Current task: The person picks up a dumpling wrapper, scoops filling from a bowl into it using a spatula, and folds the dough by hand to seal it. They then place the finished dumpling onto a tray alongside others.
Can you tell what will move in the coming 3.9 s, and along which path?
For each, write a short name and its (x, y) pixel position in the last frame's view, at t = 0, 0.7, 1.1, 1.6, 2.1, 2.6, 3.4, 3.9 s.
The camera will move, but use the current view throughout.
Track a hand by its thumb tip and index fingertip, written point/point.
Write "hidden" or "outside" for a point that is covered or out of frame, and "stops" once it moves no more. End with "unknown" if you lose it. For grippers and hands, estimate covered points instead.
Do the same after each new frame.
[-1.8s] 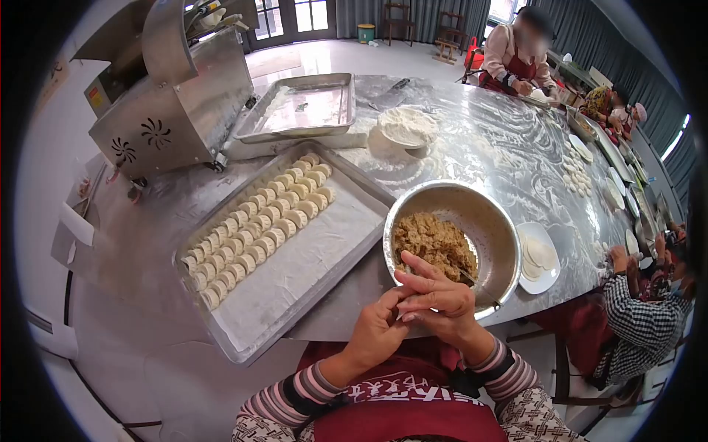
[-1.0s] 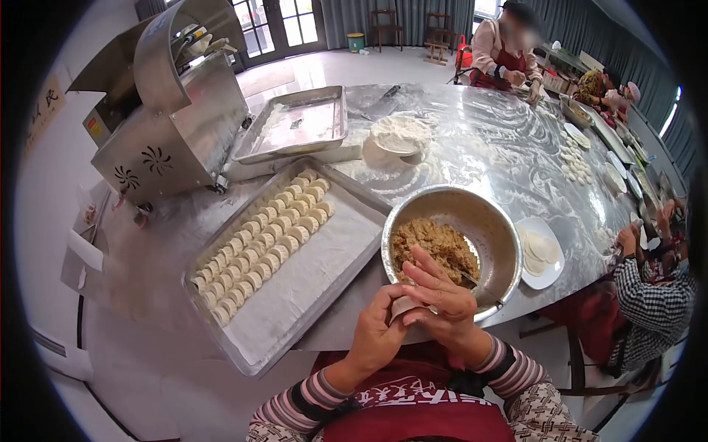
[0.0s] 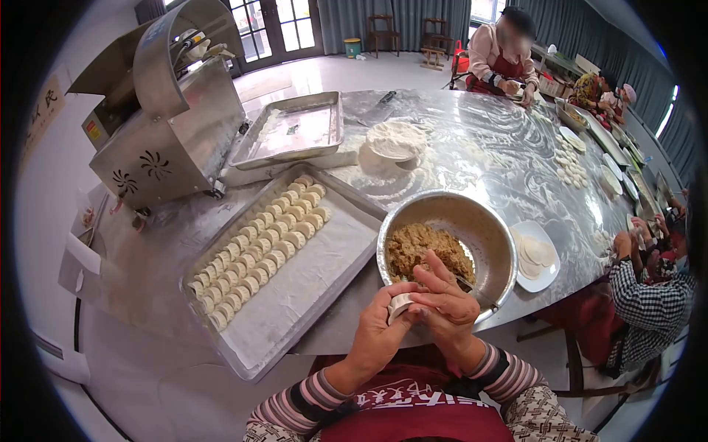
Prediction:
crescent dumpling: (399, 306) (405, 311) (400, 317) (389, 329) hidden hidden (344, 200) (329, 203)
left hand: (417, 311)/(413, 286) (371, 290)/(419, 287) (369, 287)/(421, 295) (371, 286)/(416, 294) (364, 288)/(411, 294) (331, 293)/(384, 296) (363, 340)/(364, 325) (353, 338)/(359, 318)
right hand: (411, 310)/(412, 294) (411, 307)/(409, 295) (405, 312)/(398, 305) (398, 325)/(391, 319) (390, 338)/(382, 333) (373, 339)/(349, 318) (335, 204)/(343, 203) (330, 200)/(331, 198)

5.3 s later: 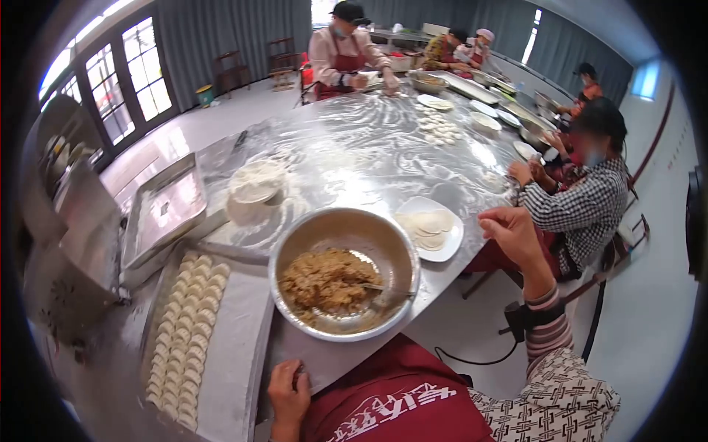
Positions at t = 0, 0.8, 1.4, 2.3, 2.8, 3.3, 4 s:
round dumpling wrapper: (431, 223) (427, 225) (439, 221) (282, 357) (285, 375) (301, 370) (296, 370)
flat metal spatula: (387, 290) (387, 290) (387, 290) (375, 290) (389, 284) (362, 286) (319, 298)
left hand: (302, 375)/(299, 365) (306, 370)/(303, 363) (296, 366)/(293, 351) (291, 356)/(286, 343) (280, 369)/(279, 360) (296, 366)/(299, 355) (290, 367)/(293, 357)
right hand: (482, 223)/(480, 218) (424, 233)/(428, 230) (451, 212)/(446, 212) (406, 319)/(398, 305) (411, 287)/(407, 277) (365, 290)/(362, 285) (325, 291)/(323, 289)

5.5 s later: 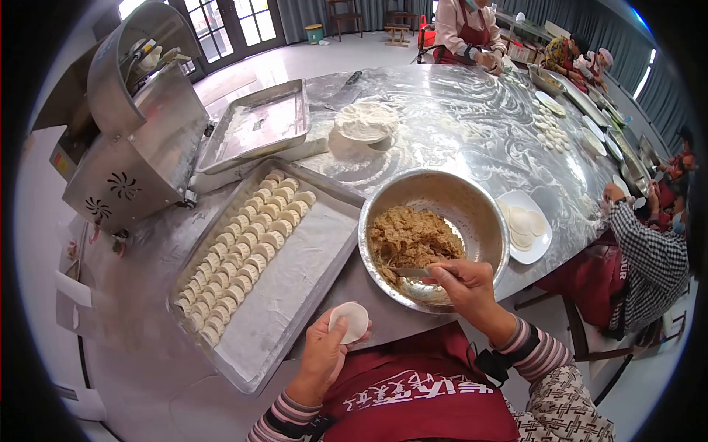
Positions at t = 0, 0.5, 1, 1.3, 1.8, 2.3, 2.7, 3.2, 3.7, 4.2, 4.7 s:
round dumpling wrapper: (348, 322) (344, 310) (346, 311) (347, 311) (346, 314) (346, 312) (373, 294) (400, 276) (399, 273) (403, 275) (413, 292)
flat metal spatula: (415, 272) (438, 293) (445, 271) (443, 272) (438, 286) (444, 292) (455, 267) (424, 280) (422, 287) (420, 295) (452, 273)
right hand: (435, 271)/(430, 268) (475, 274)/(466, 278) (469, 271)/(463, 268) (462, 276)/(460, 270) (454, 287)/(452, 281) (477, 289)/(468, 291) (494, 259)/(484, 260) (463, 309)/(461, 296) (448, 334)/(451, 324) (448, 339)/(449, 330) (499, 250)/(488, 256)

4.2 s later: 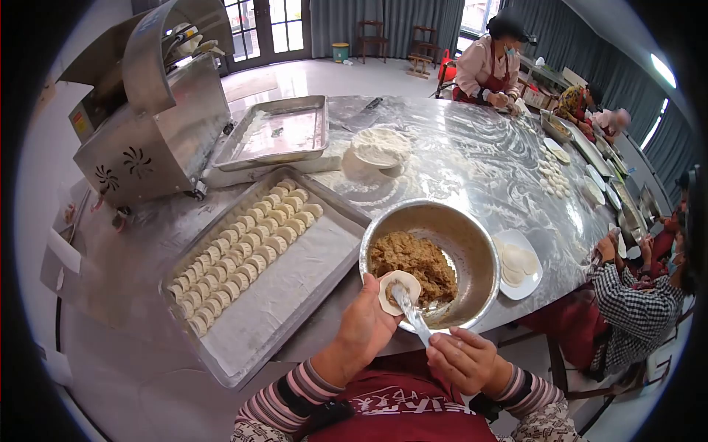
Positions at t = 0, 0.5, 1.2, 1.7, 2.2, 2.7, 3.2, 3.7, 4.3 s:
round dumpling wrapper: (399, 293) (407, 310) (402, 306) (391, 314) (421, 330) (416, 320) (404, 328) (394, 325) (394, 326)
flat metal spatula: (413, 314) (444, 298) (468, 275) (448, 291) (454, 299) stops
left hand: (368, 271)/(402, 267) (376, 282)/(418, 290) (370, 278)/(410, 287) (355, 291)/(393, 294) (393, 306)/(432, 306) (417, 332)/(418, 306) (408, 341)/(406, 308) (400, 333)/(399, 310) (401, 332)/(399, 308)
right hand: (435, 356)/(437, 347) (490, 279)/(480, 284) (515, 266)/(505, 266) (465, 308)/(462, 300) (434, 352)/(432, 341) (429, 326)/(441, 308) (413, 332)/(415, 314) (410, 331)/(412, 318) (413, 330)/(413, 321)

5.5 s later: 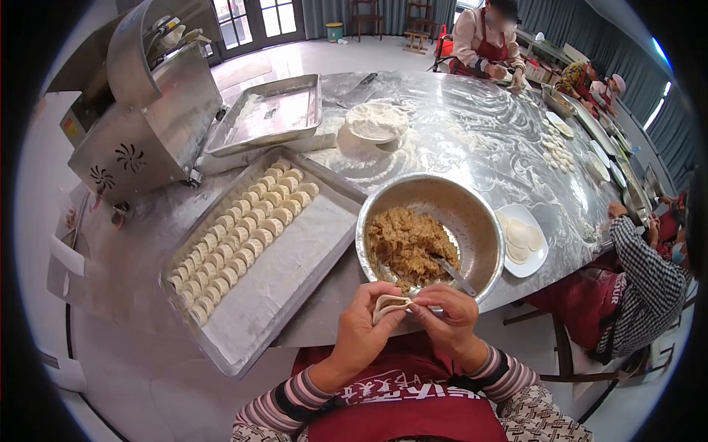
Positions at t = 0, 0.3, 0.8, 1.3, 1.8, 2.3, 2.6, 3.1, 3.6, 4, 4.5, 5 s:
round dumpling wrapper: (392, 306) (391, 303) (392, 305) (402, 306) (397, 301) (401, 309) (396, 305) (401, 310) (399, 309) (403, 311) (391, 314) (379, 317)
left hand: (400, 311)/(396, 290) (396, 307)/(394, 288) (400, 313)/(400, 289) (395, 309)/(402, 290) (396, 309)/(395, 284) (401, 315)/(408, 287) (399, 316)/(396, 281) (396, 320)/(408, 286) (401, 319)/(390, 276) (403, 324)/(411, 304) (405, 325)/(409, 311) (402, 317)/(401, 289)
right hand: (412, 308)/(415, 299) (408, 308)/(410, 296) (411, 309)/(415, 301) (409, 309)/(415, 297) (409, 304)/(416, 294) (411, 311)/(419, 306) (405, 310)/(413, 301) (404, 315)/(410, 309) (399, 315)/(398, 306) (389, 326)/(383, 301) (384, 332)/(379, 320) (388, 321)/(382, 310)

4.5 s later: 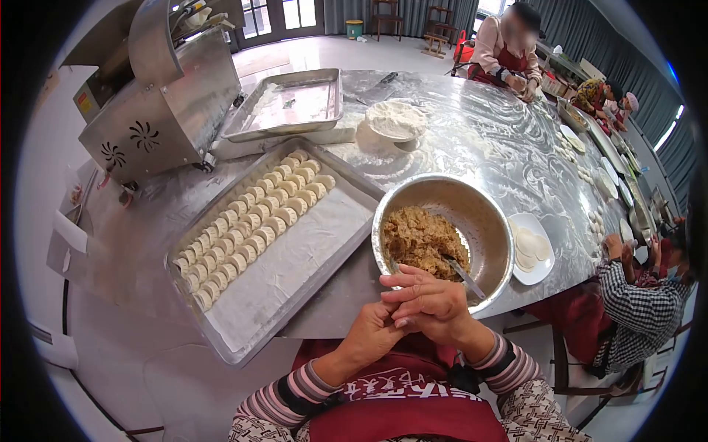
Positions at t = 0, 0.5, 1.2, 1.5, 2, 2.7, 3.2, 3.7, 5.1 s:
round dumpling wrapper: (405, 310) (393, 312) (394, 305) (406, 295) (405, 295) (406, 298) (398, 310) (380, 319) (366, 320)
left hand: (417, 322)/(422, 308) (416, 313)/(416, 286) (412, 305)/(412, 278) (417, 301)/(414, 278) (421, 301)/(416, 277) (416, 311)/(420, 273) (374, 280)/(421, 286) (359, 275)/(411, 294) (331, 292)/(388, 301)
right hand: (397, 327)/(394, 314) (402, 317)/(398, 305) (402, 308)/(398, 293) (407, 306)/(408, 274) (409, 301)/(415, 272) (413, 302)/(413, 283) (408, 314)/(403, 298) (392, 324)/(382, 310) (369, 338)/(361, 312)

